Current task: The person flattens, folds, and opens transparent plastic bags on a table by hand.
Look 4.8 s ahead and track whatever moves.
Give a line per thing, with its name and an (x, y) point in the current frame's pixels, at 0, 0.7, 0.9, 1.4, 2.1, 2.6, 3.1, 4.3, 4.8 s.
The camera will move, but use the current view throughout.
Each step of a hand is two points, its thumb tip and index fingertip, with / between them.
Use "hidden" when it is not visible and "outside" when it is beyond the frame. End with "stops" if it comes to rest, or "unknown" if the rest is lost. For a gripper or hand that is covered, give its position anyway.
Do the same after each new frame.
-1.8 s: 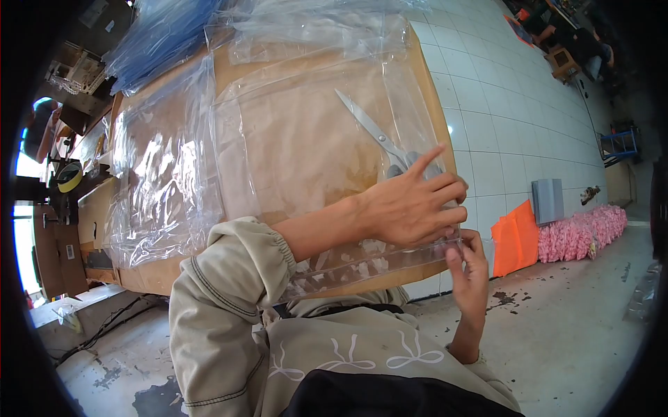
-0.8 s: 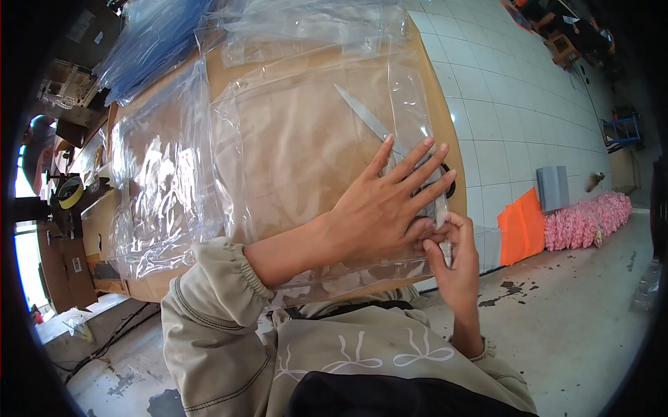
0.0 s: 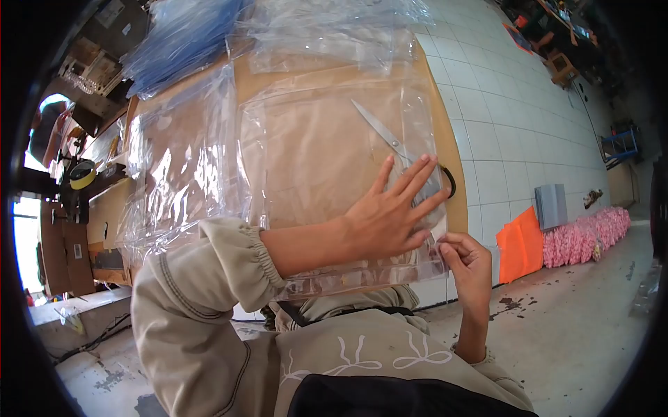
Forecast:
transparent plastic bag: (339, 179) (346, 171) (342, 171) (340, 171) (341, 175) (340, 173) (353, 174) stops
left hand: (425, 232)/(446, 188) (457, 235)/(450, 223) (462, 226)/(452, 214) (460, 231)/(449, 218) (458, 219)/(446, 210) (464, 199)/(462, 189) (334, 63)/(307, 90) (315, 61)/(306, 77) (309, 55)/(299, 78)
right hand: (442, 246)/(440, 234) (474, 139)/(466, 129) (437, 114)/(427, 103) (411, 89)/(407, 95) (400, 85)/(401, 87) (404, 79)/(400, 82) (426, 74)/(422, 74) (351, 71)/(360, 65) (391, 71)/(409, 79)

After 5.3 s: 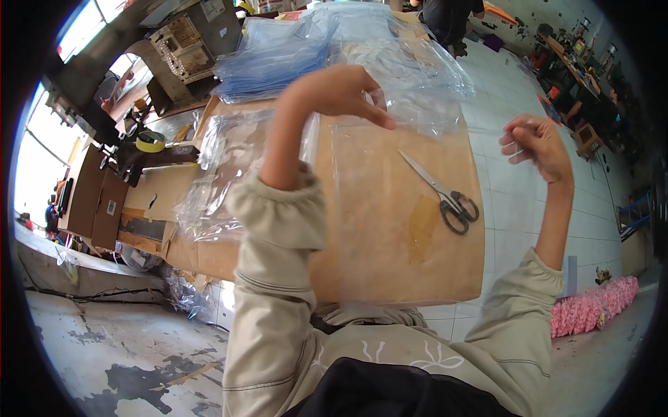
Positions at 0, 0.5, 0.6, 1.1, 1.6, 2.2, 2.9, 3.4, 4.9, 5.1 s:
transparent plastic bag: (423, 203) (325, 1) (259, 5) (251, 179) (265, 181) (253, 174) (256, 164) (254, 165) (249, 169) (249, 169)
transparent plastic bag: (402, 89) (402, 89) (402, 89) (402, 89) (402, 89) (402, 89) (402, 89) (388, 88) (324, 219) (333, 226)
left hand: (390, 126)/(372, 114) outside (105, 68)/(97, 51) (185, 238)/(187, 218) (227, 190)/(212, 168) (200, 203)/(198, 174) (320, 216)/(318, 193) (313, 209)/(317, 193) (220, 205)/(262, 185) (278, 236)/(265, 200)

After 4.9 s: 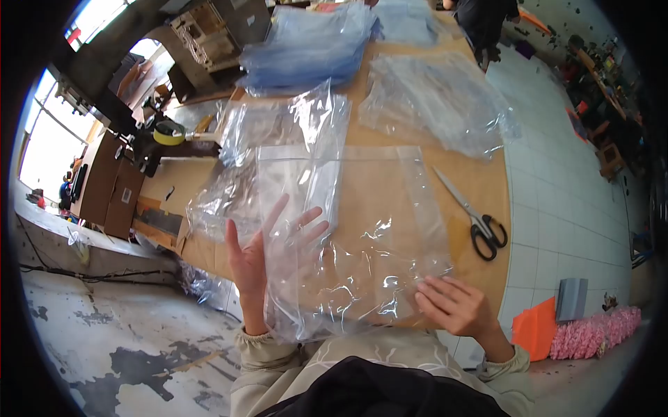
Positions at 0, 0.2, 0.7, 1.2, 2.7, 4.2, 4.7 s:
transparent plastic bag: (353, 240) (362, 247) (362, 240) (347, 242) (340, 212) (337, 211) (380, 214)
left hand: (241, 218)/(288, 196) (303, 255)/(290, 211) (310, 239)/(301, 195) (284, 239)/(278, 197) (266, 213)/(254, 171) (404, 305)/(398, 305) (370, 328)/(361, 328)
right hand: (427, 307)/(425, 296) (431, 318)/(440, 293) (417, 316)/(428, 283) (444, 278)/(444, 264) (446, 290)/(441, 285) (423, 284)/(425, 276) (526, 172)/(530, 174)

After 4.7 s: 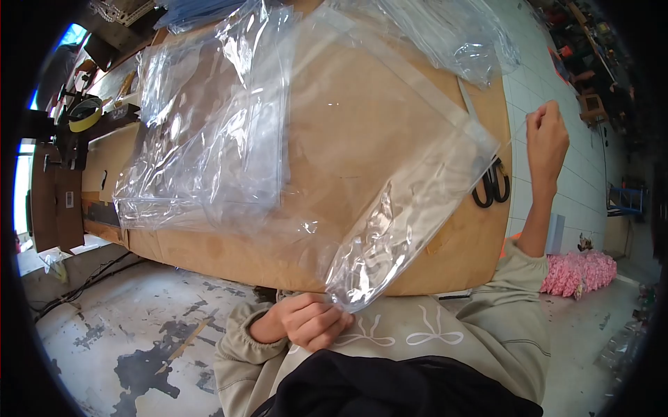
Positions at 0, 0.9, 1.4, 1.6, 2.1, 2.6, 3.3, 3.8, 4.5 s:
transparent plastic bag: (350, 156) (377, 135) (387, 144) (389, 143) (385, 147) (381, 145) (380, 150) (377, 150) (362, 151)
left hand: (353, 309)/(342, 313) (400, 256)/(404, 230) (424, 249)/(452, 197) (452, 221)/(459, 149) (461, 198)/(481, 144) (464, 200)/(491, 156) (442, 183)/(468, 123) (446, 142)/(465, 129) (424, 77)/(432, 63)
right hand: (536, 112)/(541, 115) (486, 194)/(481, 175) (478, 202)/(480, 199) (465, 202)/(468, 200) (492, 188)/(489, 197) (612, 208)/(613, 203) (508, 170)/(503, 171) (449, 213)/(454, 198) (413, 262)/(413, 245)

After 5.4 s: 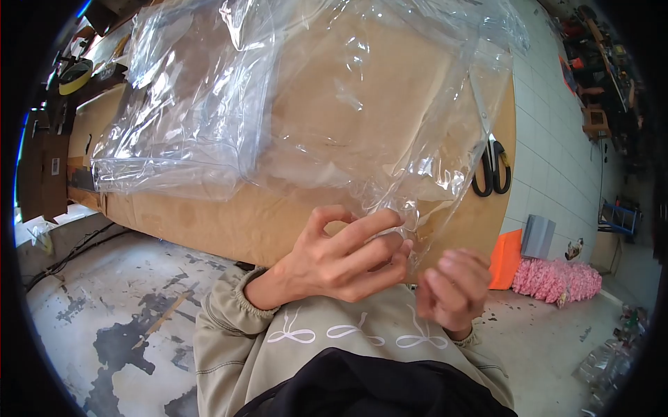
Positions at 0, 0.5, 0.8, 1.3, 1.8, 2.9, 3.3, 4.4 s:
transparent plastic bag: (371, 115) (376, 118) (376, 118) (375, 116) (379, 115) (374, 132) (373, 135) (369, 142)
left hand: (391, 239)/(396, 258) (398, 245)/(408, 255) (399, 244)/(408, 254) (407, 256)/(413, 257) (412, 250)/(420, 249) (318, 286)/(306, 271) (220, 193)/(190, 166) (212, 220)/(164, 201)
right hand: (430, 267)/(434, 270) (412, 270)/(420, 279) (416, 269)/(427, 280) (413, 270)/(419, 274) (423, 262)/(431, 264) (457, 229)/(472, 206) (454, 227)/(461, 199) (418, 87)/(423, 57)

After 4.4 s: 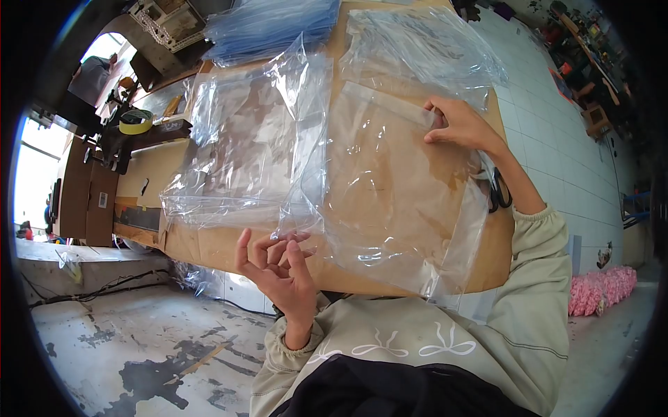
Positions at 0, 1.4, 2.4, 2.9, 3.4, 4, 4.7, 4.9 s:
transparent plastic bag: (399, 188) (447, 172) (447, 167) (444, 175) (444, 169) (435, 165) stops
left hand: (291, 243)/(252, 227) (435, 253)/(439, 240) (451, 278)/(460, 273) (385, 164)/(337, 133) (400, 139)/(383, 105) (396, 122)/(365, 98) (409, 142)/(377, 91) (354, 107)/(353, 92)
right hand: (428, 139)/(428, 115) (464, 271)/(462, 265) (382, 105)/(384, 86) (370, 112)/(370, 79) (373, 115)/(372, 85) (375, 108)/(373, 83) (378, 105)/(375, 88) (374, 105)/(372, 80)

